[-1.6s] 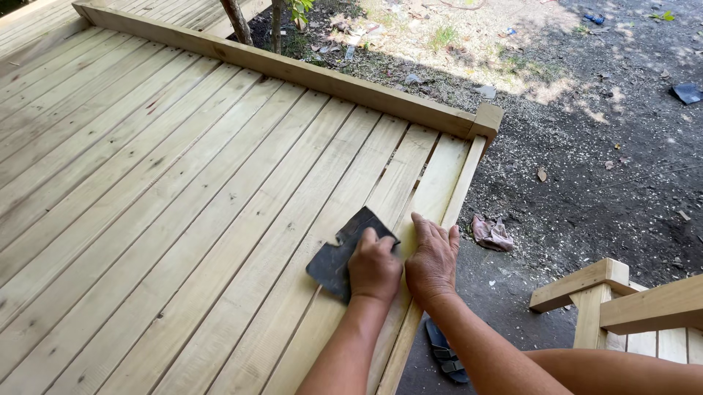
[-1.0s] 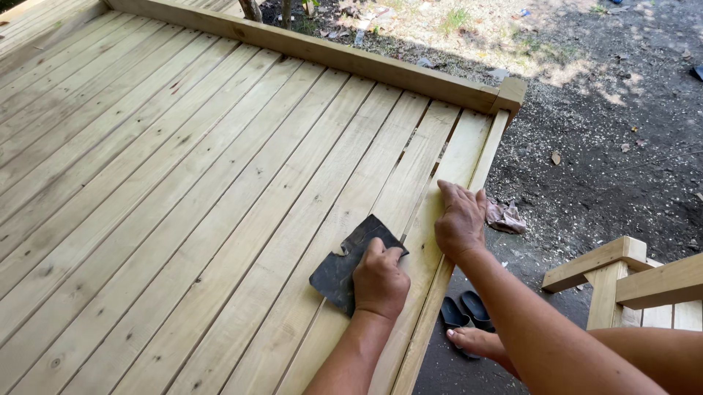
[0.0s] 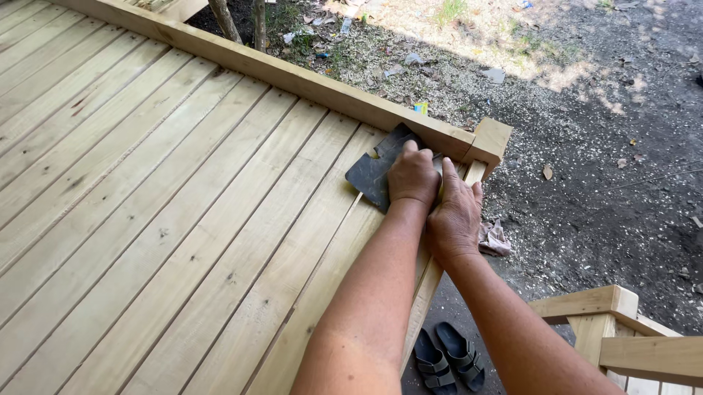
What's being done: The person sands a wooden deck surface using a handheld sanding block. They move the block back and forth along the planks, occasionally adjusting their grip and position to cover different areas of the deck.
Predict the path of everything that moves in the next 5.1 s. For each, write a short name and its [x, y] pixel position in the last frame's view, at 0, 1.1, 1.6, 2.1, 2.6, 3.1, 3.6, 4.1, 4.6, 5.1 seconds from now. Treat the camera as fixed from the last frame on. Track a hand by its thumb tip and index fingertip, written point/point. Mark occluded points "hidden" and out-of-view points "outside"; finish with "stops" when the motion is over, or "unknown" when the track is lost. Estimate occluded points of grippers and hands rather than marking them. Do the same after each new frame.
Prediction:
dark gray sandpaper sheet: [390, 167] outside [243, 329] [223, 363] [330, 201] [347, 171] [273, 293] outside outside outside
left hand: [433, 159]/[428, 163] outside [282, 326]/[295, 317] [266, 359]/[279, 346] [366, 197]/[368, 197] [381, 169]/[384, 168] [313, 292]/[318, 291] outside outside outside
right hand: [439, 192]/[448, 158] [387, 319]/[376, 272] [384, 326]/[377, 280] [388, 286]/[381, 241] [411, 223]/[401, 196] [407, 230]/[396, 207] [359, 295]/[351, 257] outside/[268, 362] outside/[260, 380] outside/[259, 374]

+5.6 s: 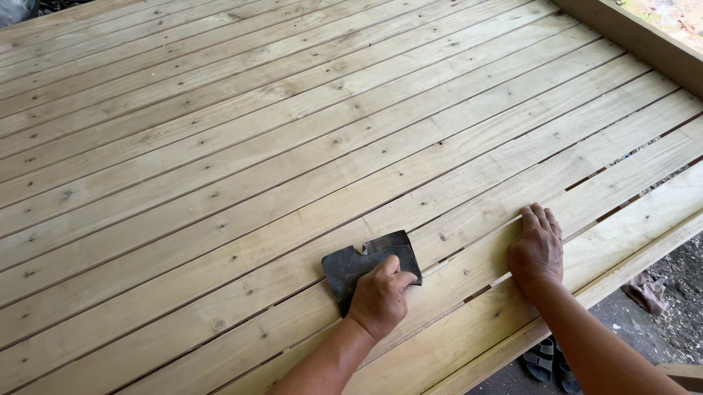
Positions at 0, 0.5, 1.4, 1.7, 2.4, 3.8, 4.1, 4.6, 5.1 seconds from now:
dark gray sandpaper sheet: [370, 269] [363, 269] [335, 283] [397, 244] [232, 339] [292, 308] [194, 360] [229, 340] [320, 341]
left hand: [403, 282]/[414, 281] [392, 282]/[405, 285] [364, 294]/[376, 296] [423, 256]/[436, 256] [258, 357]/[273, 357] [323, 325]/[331, 325] [217, 381]/[235, 378] [260, 357]/[273, 357] [357, 364]/[362, 367]
right hand: [526, 232]/[526, 207] [518, 235]/[514, 207] [512, 232]/[509, 208] [514, 229]/[510, 204] [444, 283]/[452, 249] [410, 315]/[407, 280] [407, 317]/[403, 279] [404, 316]/[399, 279] [406, 327]/[398, 291]

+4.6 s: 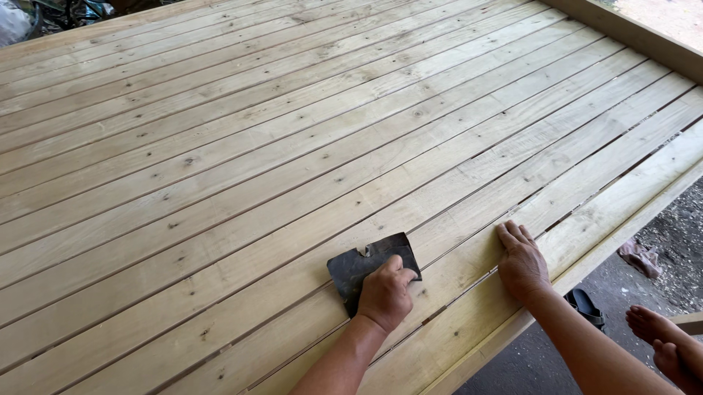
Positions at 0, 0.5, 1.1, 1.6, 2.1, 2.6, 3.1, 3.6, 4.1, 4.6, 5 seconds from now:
dark gray sandpaper sheet: [372, 270] [446, 267] [452, 263] [436, 275] [432, 278] [426, 277] [429, 270] [428, 256] [444, 252] [436, 270] [436, 279]
left hand: [404, 280]/[414, 279] [484, 279]/[488, 282] [487, 273]/[497, 271] [468, 287]/[478, 286] [469, 292]/[472, 291] [470, 282]/[466, 274] [460, 277]/[455, 267] [454, 275]/[440, 253] [450, 275]/[402, 218] [436, 277]/[421, 254] [428, 287]/[432, 269]
right hand: [509, 245]/[498, 217] [510, 254]/[498, 227] [525, 244]/[513, 230] [526, 245]/[513, 228] [524, 245]/[512, 227] [458, 249]/[442, 230] [468, 269]/[452, 257] [465, 268]/[456, 252] [469, 269]/[456, 251] [462, 267]/[461, 261] [468, 269]/[466, 265]

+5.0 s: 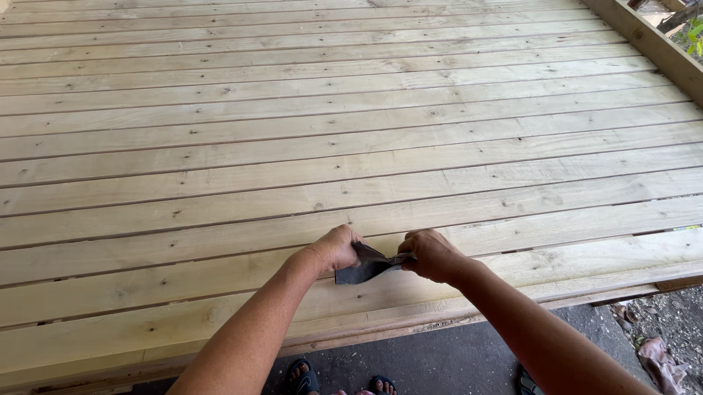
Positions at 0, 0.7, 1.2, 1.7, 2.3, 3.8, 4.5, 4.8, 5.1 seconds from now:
dark gray sandpaper sheet: [370, 262] [436, 260] [404, 258] [441, 262] [408, 269] [483, 249] [505, 242] [405, 259] [423, 252]
left hand: [359, 265]/[373, 253] [423, 252]/[434, 257] [392, 263]/[400, 255] [379, 228]/[409, 234] [390, 226]/[409, 221] [353, 228]/[381, 215] stops
right hand: [402, 265]/[402, 262] [460, 258]/[460, 260] [431, 257]/[437, 267] [474, 259]/[468, 263] [436, 263]/[433, 269] [494, 248]/[496, 252] [499, 243]/[500, 240] [424, 253]/[430, 262] [432, 253]/[440, 258]

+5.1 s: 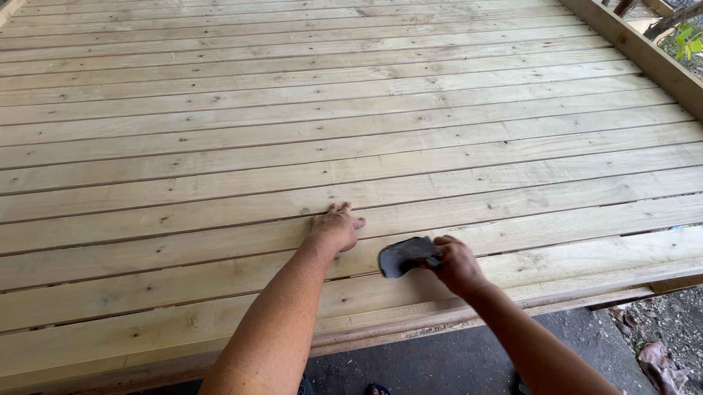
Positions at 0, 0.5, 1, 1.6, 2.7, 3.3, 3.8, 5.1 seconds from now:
dark gray sandpaper sheet: [409, 256] [379, 263] [363, 271] [356, 270] [446, 252] [441, 251] [366, 265] [371, 192]
left hand: [339, 233]/[367, 220] [345, 228]/[368, 219] [359, 220]/[363, 209] [362, 217]/[348, 200] [349, 224]/[366, 218] [350, 224]/[367, 219] [361, 218]/[351, 204] [334, 156]/[346, 162]
right hand: [418, 257]/[425, 262] [396, 262]/[405, 266] [385, 263]/[389, 272] [384, 265]/[386, 273] [452, 255]/[459, 256] [449, 252]/[459, 260] [387, 262]/[392, 269] [388, 197]/[389, 193]

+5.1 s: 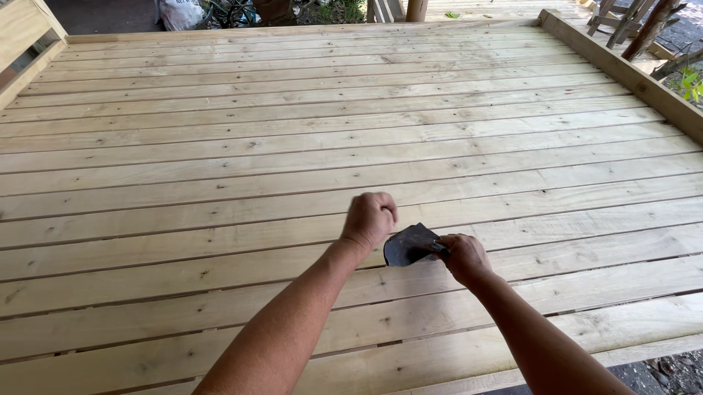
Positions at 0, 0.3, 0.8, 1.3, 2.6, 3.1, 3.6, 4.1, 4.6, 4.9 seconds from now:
dark gray sandpaper sheet: [413, 245] [406, 237] [400, 242] [399, 245] [371, 248] [354, 248] [352, 250] [341, 256] [341, 259] [297, 267]
left hand: [383, 212]/[395, 219] [416, 260]/[419, 263] [421, 259]/[423, 261] [424, 257]/[426, 258] [395, 265]/[399, 270] [371, 264]/[381, 267] [374, 267]/[376, 272] [365, 267]/[366, 272] [363, 272]/[367, 277] [318, 280]/[324, 284]
right hand: [432, 250]/[432, 246] [430, 250]/[434, 249] [433, 257]/[437, 256] [431, 255]/[436, 255] [481, 265]/[479, 252] [482, 266]/[479, 253] [480, 269]/[479, 254] [446, 289]/[452, 273] stops

